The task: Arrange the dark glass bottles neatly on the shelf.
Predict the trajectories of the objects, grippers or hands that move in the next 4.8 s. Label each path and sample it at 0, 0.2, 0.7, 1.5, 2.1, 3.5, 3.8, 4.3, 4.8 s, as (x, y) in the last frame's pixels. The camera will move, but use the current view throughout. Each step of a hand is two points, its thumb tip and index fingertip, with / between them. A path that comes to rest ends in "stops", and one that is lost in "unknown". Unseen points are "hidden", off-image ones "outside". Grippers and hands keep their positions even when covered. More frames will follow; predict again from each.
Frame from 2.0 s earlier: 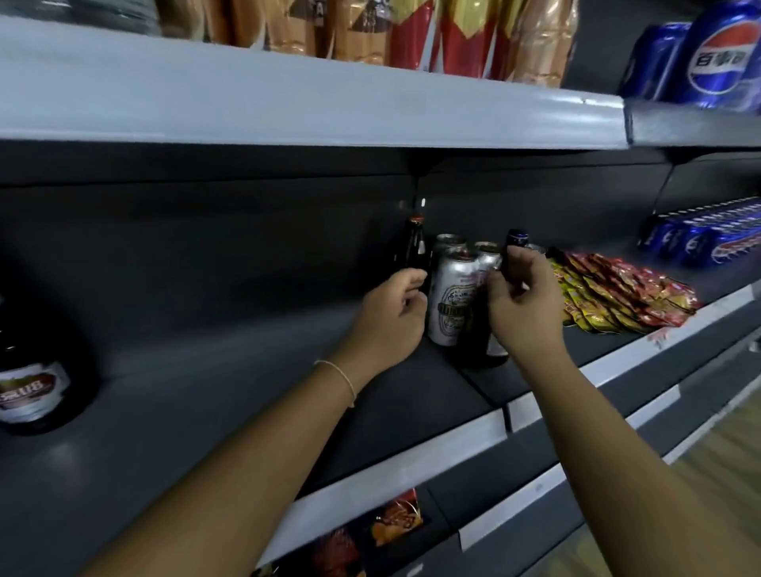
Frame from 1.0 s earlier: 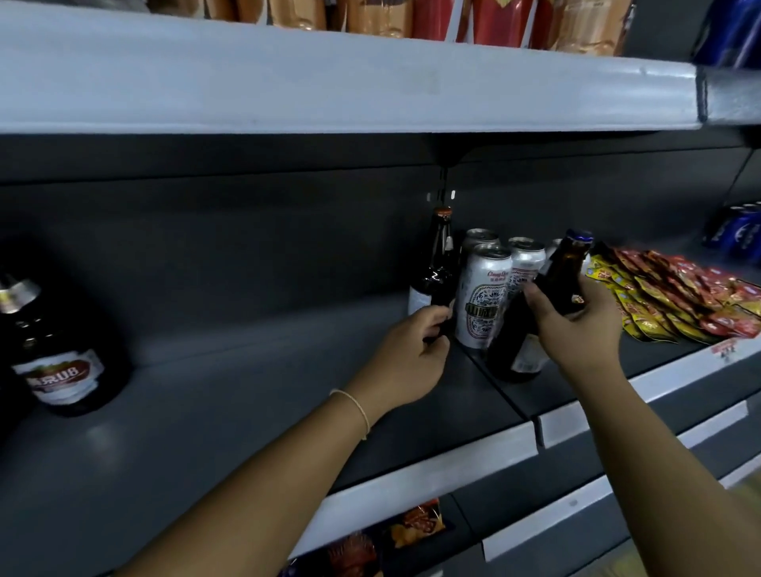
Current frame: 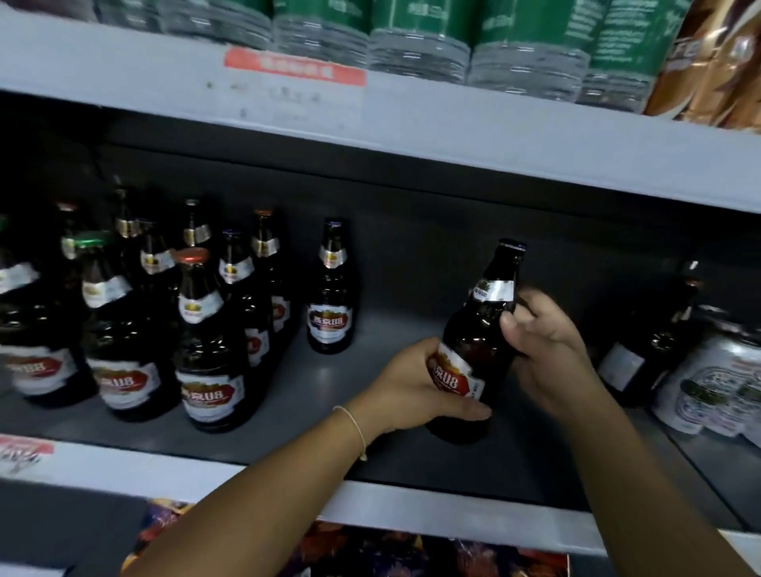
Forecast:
dark beer bottle with blue cap: (476, 347) (418, 336) (333, 331) (315, 325) stops
dark beer bottle with orange cap: (648, 347) (648, 347) (648, 347) (648, 347) (648, 347) (648, 347) (648, 347) (631, 348) (620, 349)
left hand: (483, 413)/(466, 365) (437, 398)/(415, 352) (361, 387)/(329, 338) (333, 388)/(302, 351) (323, 372)/(302, 337) (372, 375)/(373, 341) (483, 329)/(487, 296) (596, 316)/(595, 293) (565, 326)/(557, 313)
right hand: (494, 312)/(493, 285) (431, 308)/(428, 283) (335, 318)/(337, 290) (326, 358)/(330, 334) (329, 357)/(326, 335) (427, 331)/(420, 318) (564, 317)/(559, 310) (666, 295)/(673, 291) (654, 285)/(649, 283)

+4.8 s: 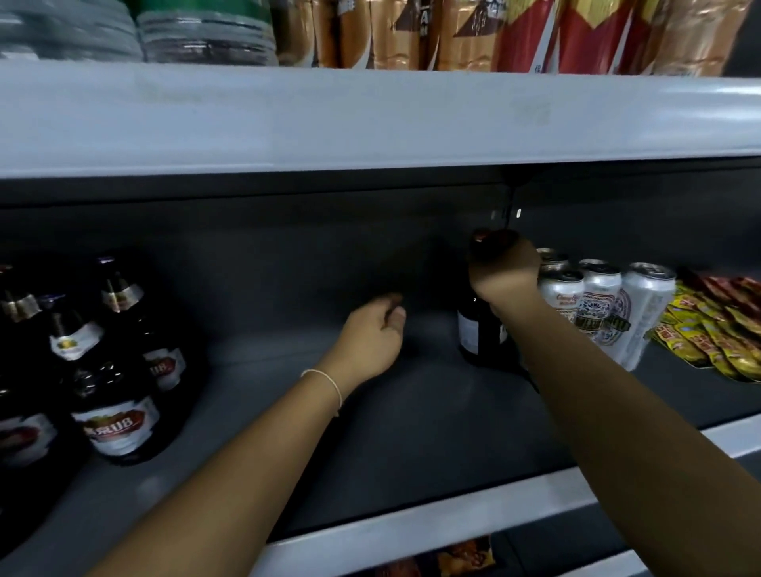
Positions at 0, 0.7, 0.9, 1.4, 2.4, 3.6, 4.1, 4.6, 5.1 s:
dark beer bottle with blue cap: (103, 389) (103, 389) (103, 389) (103, 389) (103, 389) (103, 389) (103, 389) (103, 389) (120, 367)
dark beer bottle with orange cap: (483, 309) (332, 367) (265, 385) (162, 421) (181, 402) (190, 408) (178, 411) stops
left hand: (401, 308)/(399, 295) (303, 423)/(292, 354) (230, 449)/(219, 376) (84, 507)/(56, 418) (69, 513)/(55, 458) (12, 556)/(46, 499) outside/(34, 484) outside/(26, 482) (84, 532)/(48, 478)
right hand: (478, 245)/(477, 243) (294, 300)/(290, 297) (195, 331)/(184, 314) outside (130, 460)/(118, 453) (82, 543)/(102, 460) (65, 561)/(74, 481) (66, 558)/(88, 471) (159, 349)/(164, 348)

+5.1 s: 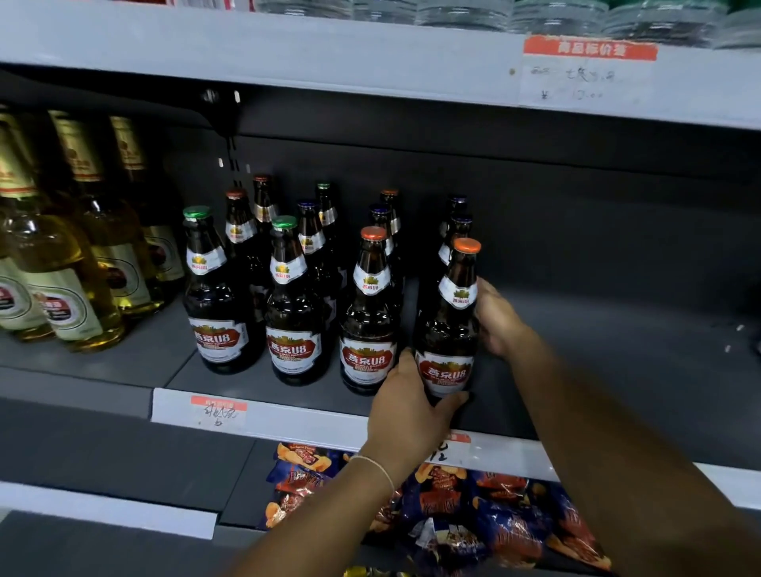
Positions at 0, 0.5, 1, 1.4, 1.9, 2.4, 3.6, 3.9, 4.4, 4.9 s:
left hand: (469, 390)/(427, 348) (461, 387)/(425, 352) (460, 385)/(424, 357) (458, 388)/(426, 359) (455, 387)/(414, 350) (454, 385)/(411, 347) (453, 388)/(419, 359) (394, 389)/(380, 379) (387, 369)/(346, 346) (388, 371)/(346, 344)
right hand: (466, 279)/(454, 280) (463, 280)/(445, 288) (467, 287)/(450, 293) (454, 315)/(446, 302) (444, 316)/(441, 292) (444, 322)/(441, 290) (478, 333)/(474, 319) (428, 400)/(447, 350) (415, 391)/(440, 351) (412, 392)/(442, 357)

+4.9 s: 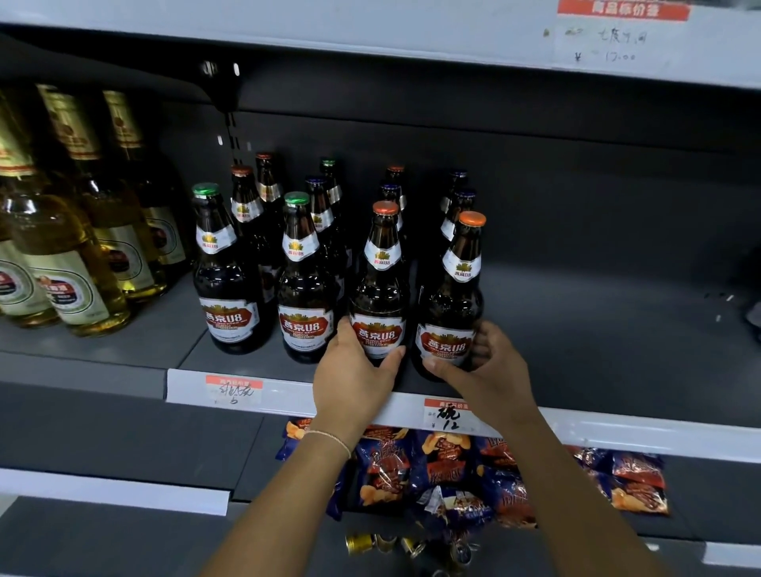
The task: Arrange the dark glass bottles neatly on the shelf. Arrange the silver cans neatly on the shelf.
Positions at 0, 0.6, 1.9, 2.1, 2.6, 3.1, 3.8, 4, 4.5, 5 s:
dark beer bottle with orange cap: (451, 305) (450, 304) (434, 317) stops
silver beer can: hidden outside outside outside outside (642, 301) (523, 266) (516, 259) (500, 258) (503, 253)
left hand: (401, 346)/(357, 321) (421, 376)/(410, 354) outside outside outside/(758, 289) (673, 324)/(650, 289) (545, 294)/(514, 274) (535, 288)/(509, 269) (508, 293)/(489, 282) (502, 294)/(488, 278)
right hand: (426, 364)/(455, 330) (430, 364)/(457, 321) outside outside outside (663, 267)/(692, 231) (521, 248)/(543, 219) (524, 250)/(538, 218) (504, 253)/(523, 214) (506, 247)/(523, 210)

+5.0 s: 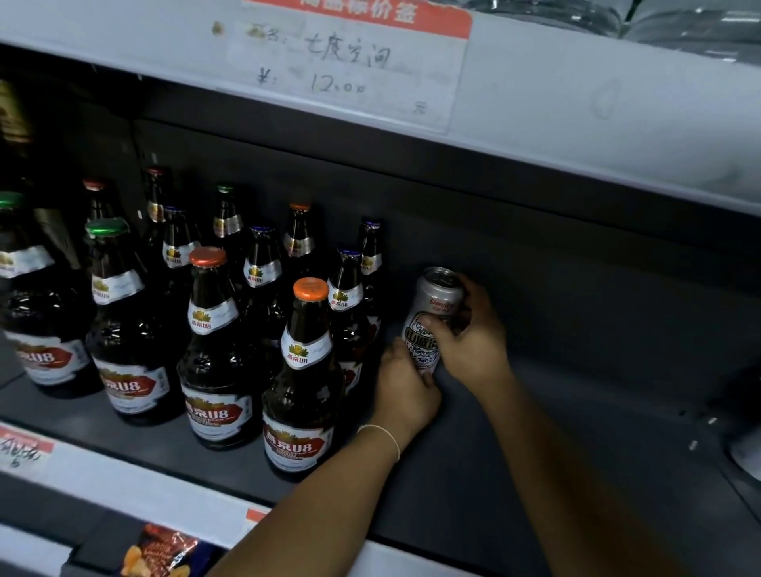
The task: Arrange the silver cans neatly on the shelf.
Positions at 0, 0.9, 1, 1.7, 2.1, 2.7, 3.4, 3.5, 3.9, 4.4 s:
silver beer can: outside outside outside outside outside outside (732, 458) (699, 448) (549, 404) (447, 369)
left hand: (420, 372)/(410, 348) (462, 389)/(461, 388) (483, 392)/(475, 387) outside outside outside outside/(756, 457) (747, 517)/(713, 446) (576, 463)/(537, 401) (465, 416)/(448, 366)
right hand: (422, 318)/(452, 276) (542, 378)/(562, 350) (572, 388)/(594, 361) outside outside outside outside (740, 408)/(757, 363) (550, 371)/(579, 323) (438, 380)/(457, 343)

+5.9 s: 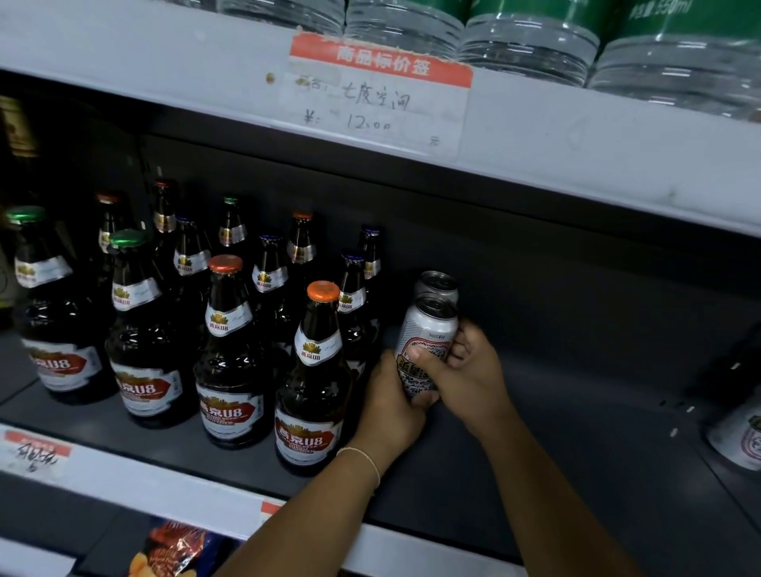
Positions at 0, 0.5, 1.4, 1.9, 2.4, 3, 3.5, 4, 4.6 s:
silver beer can: (423, 350) (419, 349) (418, 364) stops
silver beer can: outside outside outside outside outside (691, 426) (512, 392) (433, 390) (421, 390)
left hand: (432, 392)/(412, 356) (431, 419)/(407, 374) outside outside outside (691, 493)/(662, 435) (513, 456)/(492, 401) (424, 452)/(413, 399) (414, 445)/(395, 400)
right hand: (414, 358)/(433, 322) (436, 364)/(461, 336) outside outside outside (667, 438)/(699, 402) (494, 423)/(519, 369) (418, 427)/(444, 371) (409, 420)/(430, 369)

